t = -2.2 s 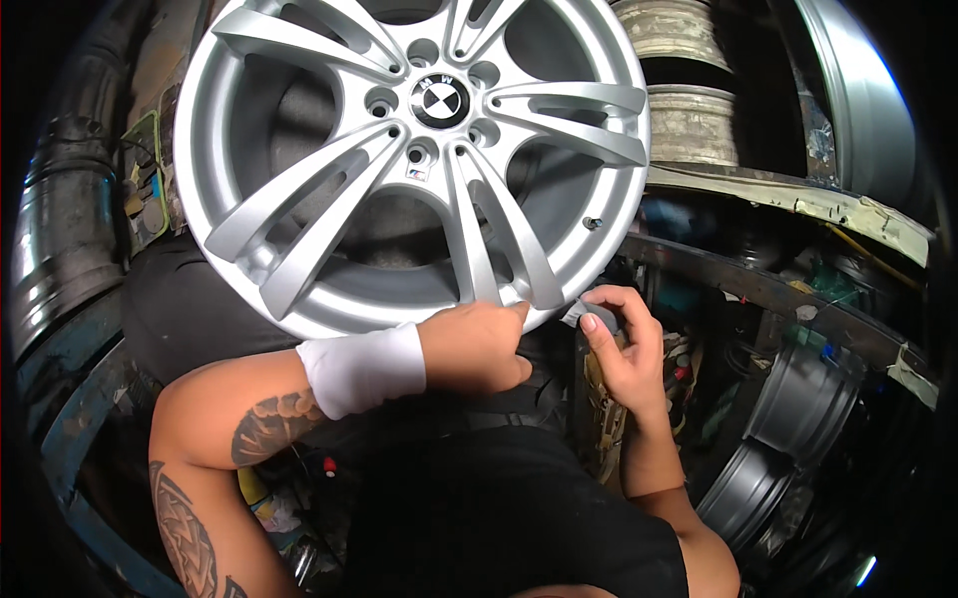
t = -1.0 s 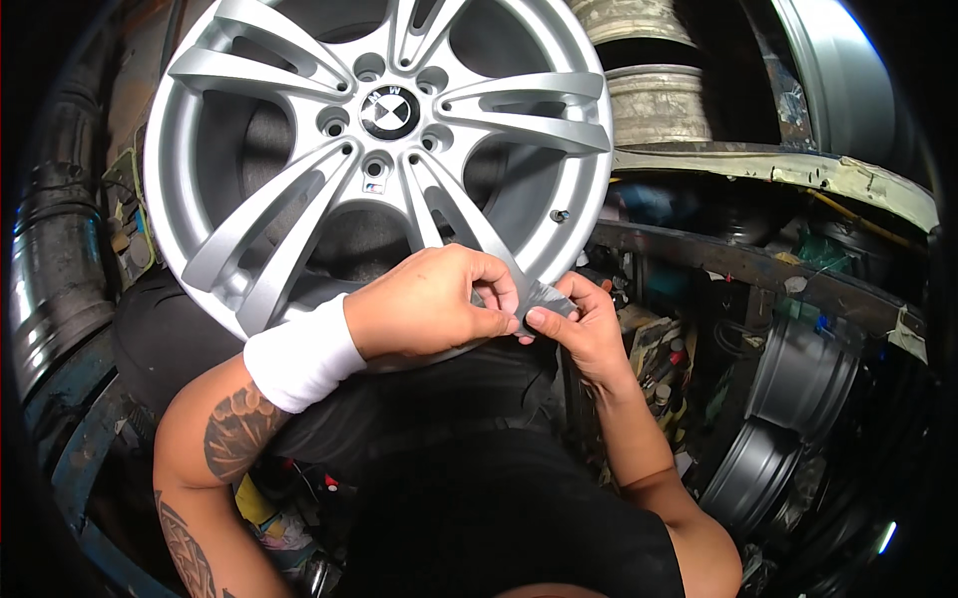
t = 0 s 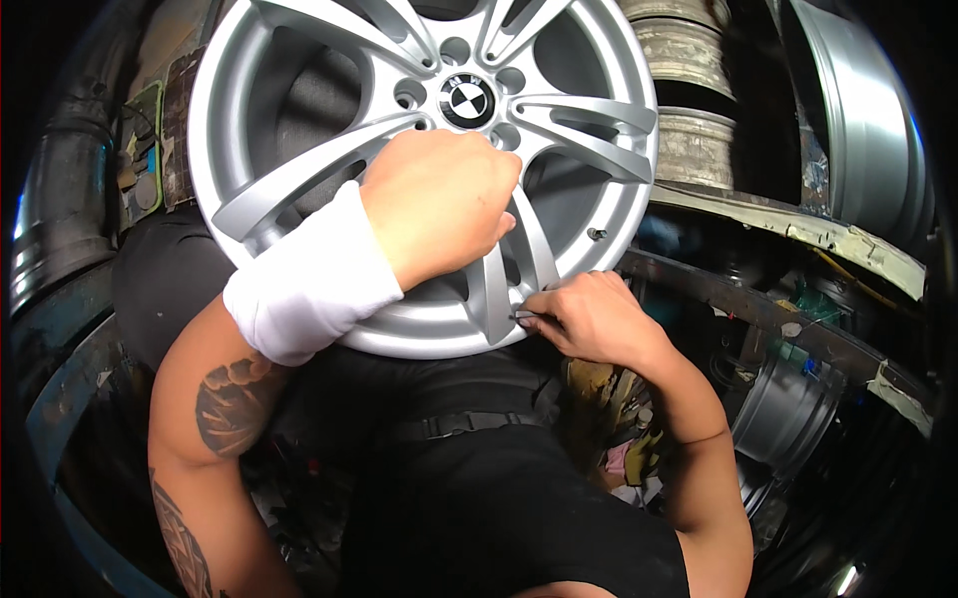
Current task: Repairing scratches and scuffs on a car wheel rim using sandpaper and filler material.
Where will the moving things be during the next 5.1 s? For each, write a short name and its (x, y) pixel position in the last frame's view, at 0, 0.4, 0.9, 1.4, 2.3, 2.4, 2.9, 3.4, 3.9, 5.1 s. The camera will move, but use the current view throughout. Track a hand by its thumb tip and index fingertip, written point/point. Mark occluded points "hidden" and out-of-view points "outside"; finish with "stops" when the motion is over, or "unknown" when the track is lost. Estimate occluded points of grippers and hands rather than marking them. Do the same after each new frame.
small grey sandpaper piece with yellow backing: (525, 315) (529, 317) (525, 327) (521, 327) (521, 329) (524, 325) (552, 314) (493, 301) hidden (562, 323)
left hand: (498, 210)/(492, 175) (497, 220)/(484, 185) (487, 233)/(473, 198) (487, 242)/(469, 204) (469, 311)/(499, 290) (473, 308)/(502, 288) (470, 324)/(491, 282) (467, 339)/(482, 291) (491, 344)/(497, 298) (482, 361)/(488, 320)
right hand: (539, 318)/(543, 312) (559, 317)/(537, 310) (560, 324)/(531, 312) (554, 321)/(528, 313) (535, 333)/(516, 312) (530, 331)/(515, 308) (548, 328)/(542, 304) (506, 325)/(496, 309) (626, 282)/(631, 258) (559, 320)/(575, 310)

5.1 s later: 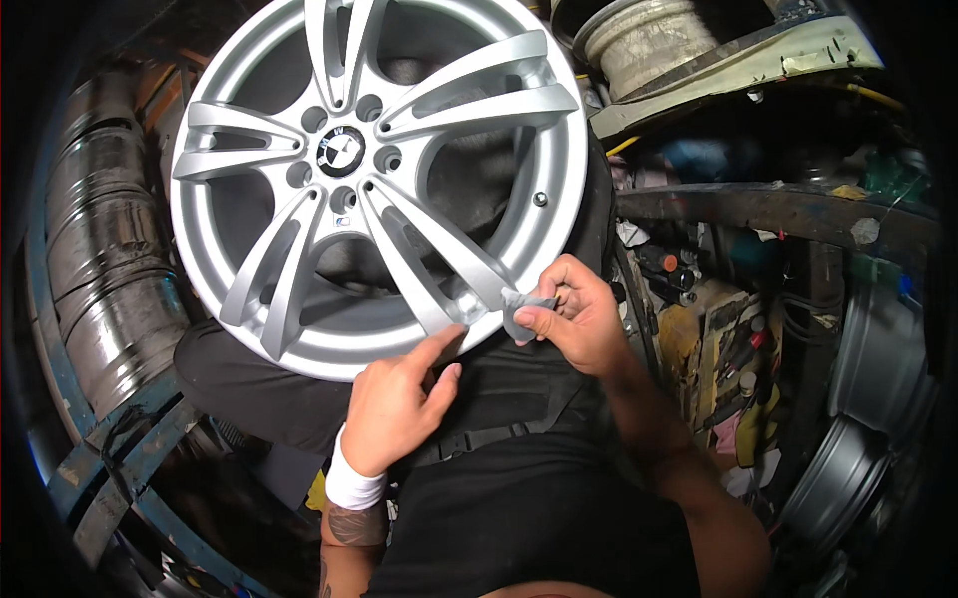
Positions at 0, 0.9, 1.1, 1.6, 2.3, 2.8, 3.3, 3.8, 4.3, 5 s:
small grey sandpaper piece with yellow backing: (524, 314) (526, 218) (492, 223) (463, 273) (415, 314) (411, 309) (403, 320) (427, 346) (422, 365) (425, 364)
left hand: (450, 370)/(450, 329) (463, 373)/(469, 346) (468, 346)/(463, 327) (431, 294)/(425, 250) (376, 314)/(375, 279) (359, 324)/(342, 280) (407, 346)/(361, 292) (397, 349)/(404, 335) (407, 348)/(405, 330) (404, 348)/(396, 341)
right hand: (518, 312)/(539, 295) (508, 232)/(500, 197) (478, 236)/(491, 221) (459, 288)/(438, 249) (428, 305)/(411, 275) (428, 321)/(414, 278) (423, 344)/(412, 303) (425, 370)/(425, 337) (424, 347)/(411, 335) (429, 335)/(415, 327)

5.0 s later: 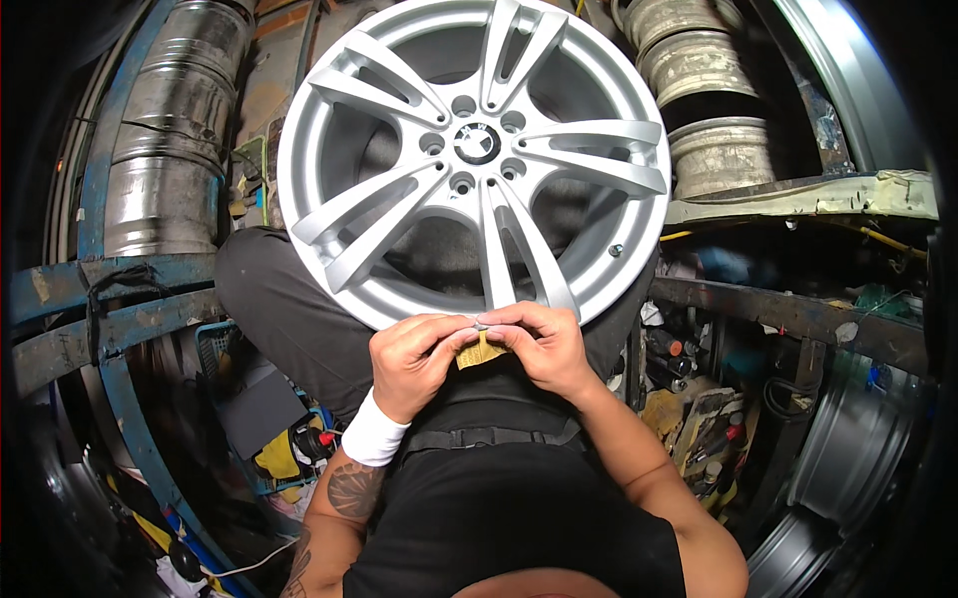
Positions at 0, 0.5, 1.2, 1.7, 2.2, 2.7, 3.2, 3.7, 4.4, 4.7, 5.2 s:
small grey sandpaper piece with yellow backing: (481, 348) (469, 346) (466, 344) (463, 333) (463, 321) (508, 379) (538, 322) (533, 330) (534, 324) (526, 336) (532, 329)
left hand: (469, 327)/(466, 318) (452, 324)/(451, 318) (448, 340)/(443, 332) (450, 326)/(450, 319) (458, 311)/(435, 286) (500, 385)/(487, 361) (490, 365)/(491, 337) (493, 371)/(500, 348) (494, 387)/(504, 362) stops
right hand: (492, 325)/(482, 315) (479, 320)/(465, 311) (468, 327)/(459, 325) (474, 329)/(466, 317) (481, 327)/(476, 311) (519, 379)/(507, 361) (556, 341)/(549, 320) (536, 343)/(541, 334) (540, 347)/(545, 343) (536, 358)/(540, 358) (541, 348)/(548, 352)

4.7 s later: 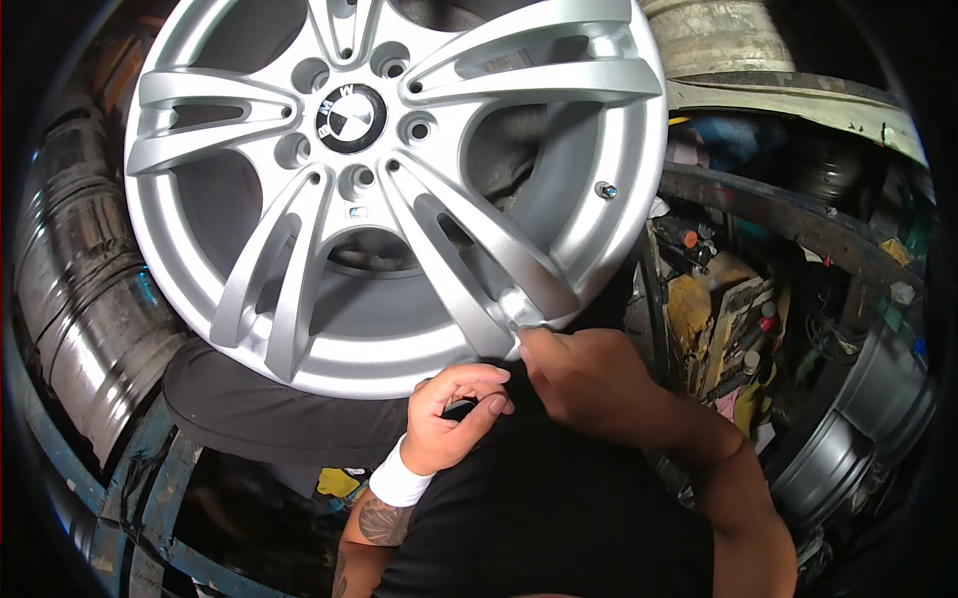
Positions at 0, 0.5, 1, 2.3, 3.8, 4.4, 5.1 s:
small grey sandpaper piece with yellow backing: (516, 327) (520, 321) (523, 315) hidden (523, 330) (485, 366) (495, 364)
left hand: (498, 397)/(499, 367) (500, 395)/(502, 368) (503, 395)/(506, 370) (502, 390)/(511, 369) (496, 376)/(485, 329) (489, 369)/(483, 352) (467, 363)/(468, 358)
right hand: (536, 351)/(540, 351) (538, 340)/(547, 344) (537, 344)/(538, 333) (543, 354)/(533, 333) (555, 352)/(530, 338) (513, 356)/(505, 346) (512, 400)/(481, 347)

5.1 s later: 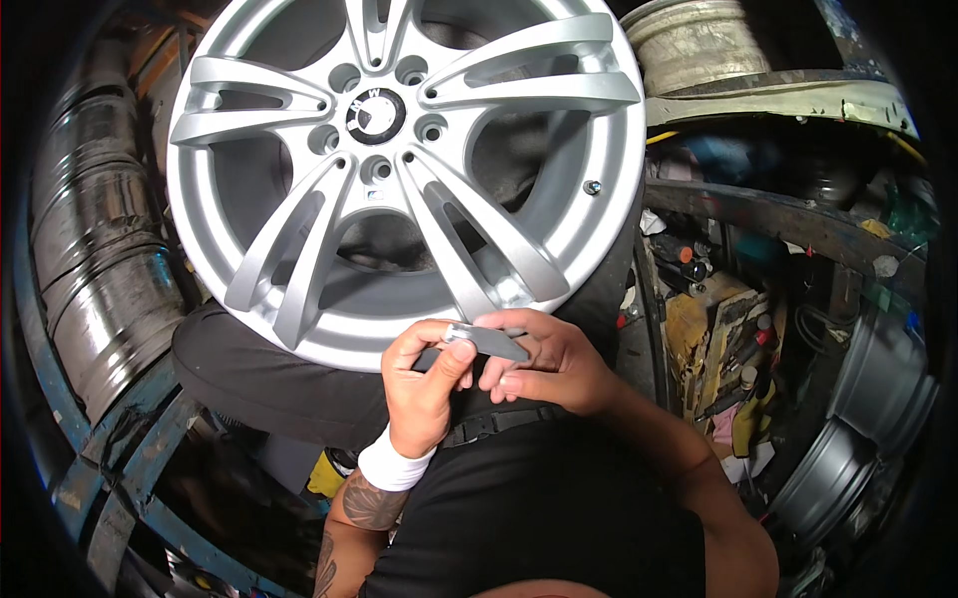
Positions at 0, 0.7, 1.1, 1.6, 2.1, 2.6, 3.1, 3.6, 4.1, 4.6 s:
small grey sandpaper piece with yellow backing: (489, 342) (501, 337) (508, 310) (518, 308) hidden hidden hidden hidden hidden hidden
left hand: (464, 338)/(465, 336) (498, 346)/(489, 327) (509, 345)/(499, 336) (507, 397)/(511, 396) (518, 418)/(526, 407) (522, 403)/(524, 392) (521, 394)/(526, 384) (522, 394)/(526, 383) (517, 395)/(522, 385) (518, 394)/(529, 376)
right hand: (504, 379)/(477, 327) (508, 337)/(497, 325) (519, 320)/(504, 303) (530, 310)/(533, 307) (530, 309)/(525, 304) (533, 323)/(521, 314) (537, 308)/(535, 303) (530, 310)/(525, 305) (516, 319)/(524, 316) (518, 310)/(528, 316)

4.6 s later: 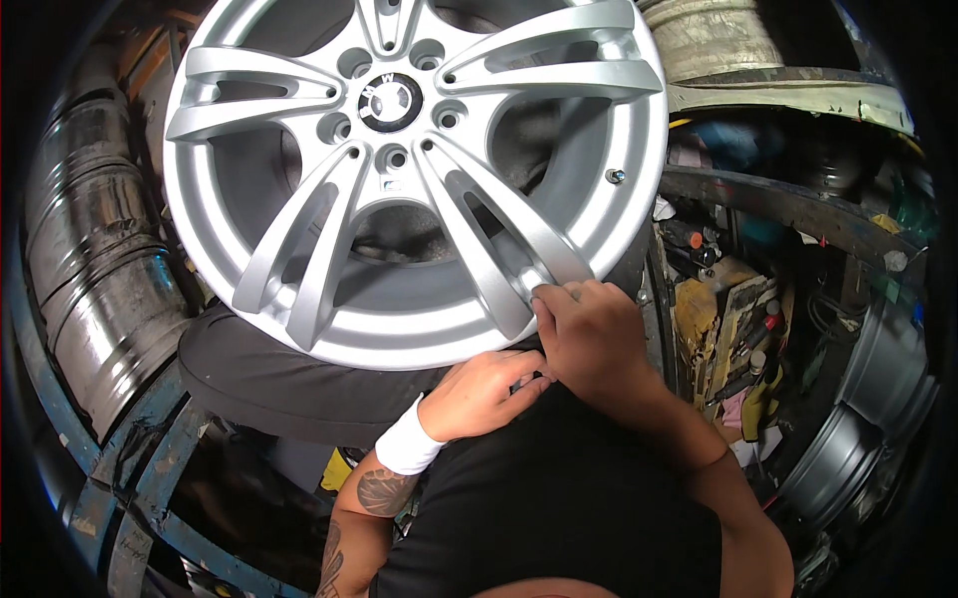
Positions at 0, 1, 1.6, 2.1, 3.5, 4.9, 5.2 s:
small grey sandpaper piece with yellow backing: hidden hidden hidden hidden (599, 289) (552, 305) (542, 298)
left hand: (540, 385)/(550, 366) (540, 388)/(548, 374) (535, 388)/(543, 378) (536, 389)/(546, 374) (526, 339)/(519, 298) (412, 309)/(415, 276) (450, 322)/(455, 288)
right hand: (540, 301)/(550, 307) (532, 304)/(535, 306) (544, 303)/(550, 303) (546, 307)/(556, 311) (608, 287)/(594, 268) (553, 307)/(565, 313) (544, 305)/(548, 300)

